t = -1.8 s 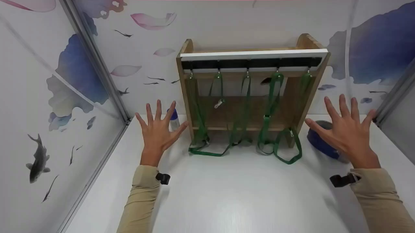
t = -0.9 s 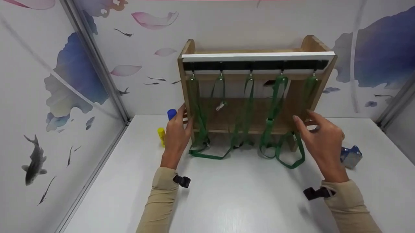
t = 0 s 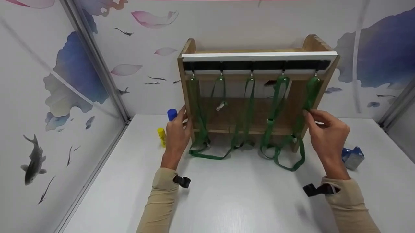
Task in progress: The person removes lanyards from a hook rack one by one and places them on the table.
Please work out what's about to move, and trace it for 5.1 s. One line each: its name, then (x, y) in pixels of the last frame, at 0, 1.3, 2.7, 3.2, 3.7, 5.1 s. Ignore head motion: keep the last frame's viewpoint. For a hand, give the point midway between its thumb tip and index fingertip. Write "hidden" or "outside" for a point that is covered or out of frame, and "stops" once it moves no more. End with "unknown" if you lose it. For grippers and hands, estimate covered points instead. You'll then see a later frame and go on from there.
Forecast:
green lanyard: (298, 129) (294, 147) (290, 170) (308, 162) (309, 164) (326, 171)
green lanyard: (273, 117) (273, 117) (273, 117) (273, 117) (273, 117) (270, 150)
right hand: (310, 111) (314, 123) (296, 172) (320, 168) (306, 160) (281, 117)

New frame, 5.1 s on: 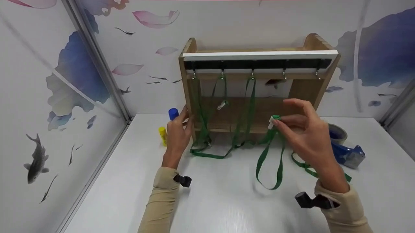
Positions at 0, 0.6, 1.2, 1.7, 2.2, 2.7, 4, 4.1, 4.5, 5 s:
green lanyard: (271, 149) (271, 141) (277, 162) (273, 175) (272, 168) (273, 169) (284, 168) (285, 168) (276, 171) (276, 171)
right hand: (282, 116) (279, 123) (274, 142) (267, 164) (266, 168) (275, 171) (279, 161) (279, 161) (277, 160) (256, 129)

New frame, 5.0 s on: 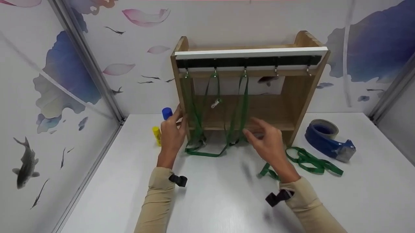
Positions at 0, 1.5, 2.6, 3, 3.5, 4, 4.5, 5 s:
green lanyard: (241, 113) (243, 156) (243, 157) (240, 167) (234, 166) (228, 169) (234, 158) (237, 162)
right hand: (250, 126) (245, 128) (240, 140) (239, 149) (247, 161) (233, 166) (244, 163) (244, 150)

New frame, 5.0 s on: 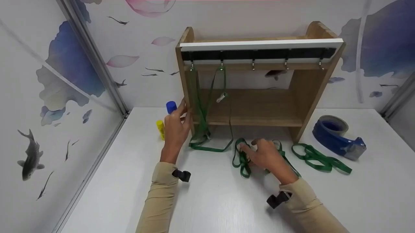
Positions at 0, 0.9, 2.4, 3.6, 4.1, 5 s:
green lanyard: (219, 107) (219, 107) (220, 100) (218, 125) (217, 144) (211, 158)
left hand: (194, 105) (193, 105) (227, 97) (224, 106) (225, 130) (221, 160)
right hand: (250, 146) (312, 109) (308, 111) stops

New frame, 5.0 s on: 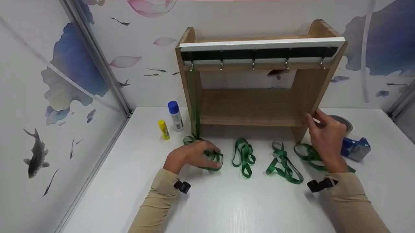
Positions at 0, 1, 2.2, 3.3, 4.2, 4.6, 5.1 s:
green lanyard: (211, 157) (216, 148) stops
green lanyard: (196, 107) (196, 107) (198, 109) (203, 115) (204, 133) (188, 149) (188, 168)
left hand: (222, 159) (222, 147) (201, 121) (199, 99) (206, 114) (199, 125) (203, 147)

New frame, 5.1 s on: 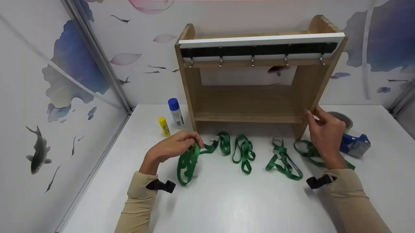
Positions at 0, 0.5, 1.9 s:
green lanyard: (188, 164) (194, 177) (207, 173)
left hand: (203, 144) (201, 162) (212, 149)

